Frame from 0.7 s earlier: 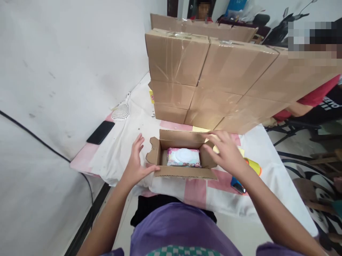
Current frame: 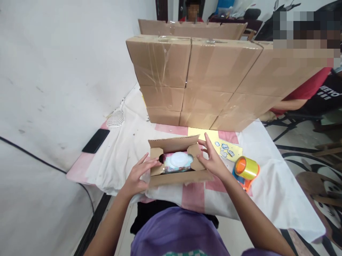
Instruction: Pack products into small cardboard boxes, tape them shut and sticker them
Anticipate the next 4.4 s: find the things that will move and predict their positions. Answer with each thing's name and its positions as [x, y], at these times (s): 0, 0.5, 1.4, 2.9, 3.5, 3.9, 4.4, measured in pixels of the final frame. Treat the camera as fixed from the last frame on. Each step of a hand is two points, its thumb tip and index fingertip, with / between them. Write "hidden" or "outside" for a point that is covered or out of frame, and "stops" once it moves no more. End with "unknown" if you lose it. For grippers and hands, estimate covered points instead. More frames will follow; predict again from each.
blue and orange tape dispenser with yellow roll: [245, 173] [241, 171] [231, 183] hidden [253, 184] [259, 185] [256, 174]
left hand: [157, 185]/[156, 160] [175, 176]/[177, 157] [223, 208]/[216, 187] [221, 210]/[217, 211] [217, 205]/[221, 203] [215, 194]/[218, 192] [230, 180]/[228, 166]
right hand: [199, 153]/[207, 133] [233, 160]/[238, 151] [253, 183]/[232, 167] unknown

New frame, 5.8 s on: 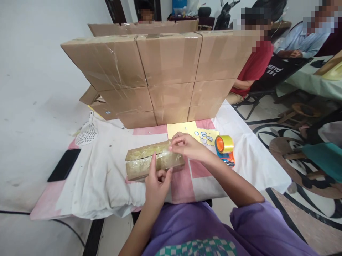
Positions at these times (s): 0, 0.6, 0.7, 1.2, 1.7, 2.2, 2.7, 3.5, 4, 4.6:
small white sticker: hidden hidden hidden hidden [200, 132] [197, 133] [197, 132] [197, 132] [202, 134] [199, 159]
left hand: [170, 169]/[152, 153] [173, 169]/[170, 158] [173, 169]/[170, 159] [172, 171]/[170, 162] [172, 173]/[170, 163] [196, 133]/[195, 132] [194, 132]/[196, 133] [195, 131]/[196, 134] [190, 136]/[191, 136] [190, 160]/[193, 165]
right hand: [168, 148]/[171, 151] [167, 142]/[173, 134] [174, 135]/[179, 128] [202, 134]/[203, 131] [204, 132]/[201, 130] [200, 132]/[196, 128] [199, 134]/[197, 130] [199, 135]/[196, 130] [202, 135]/[200, 133] [204, 160]/[202, 158]

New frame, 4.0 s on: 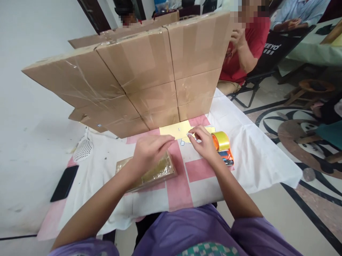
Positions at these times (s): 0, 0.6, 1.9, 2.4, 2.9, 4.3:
small white sticker: [190, 135] [177, 170] [178, 176] [178, 177] [180, 176] [173, 164]
left hand: [170, 142]/[173, 142] [168, 172]/[171, 177] [168, 178]/[172, 184] [167, 181]/[172, 187] [169, 177]/[173, 173] [156, 180]/[161, 157]
right hand: [190, 137]/[188, 135] [183, 170]/[179, 170] [184, 173]/[180, 175] unknown

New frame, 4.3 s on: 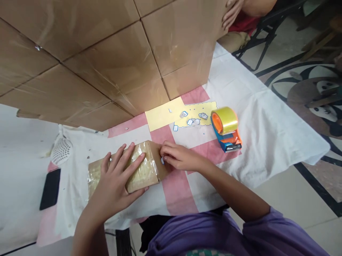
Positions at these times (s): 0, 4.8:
right hand: [165, 158]/[164, 160] [167, 172]/[160, 154]

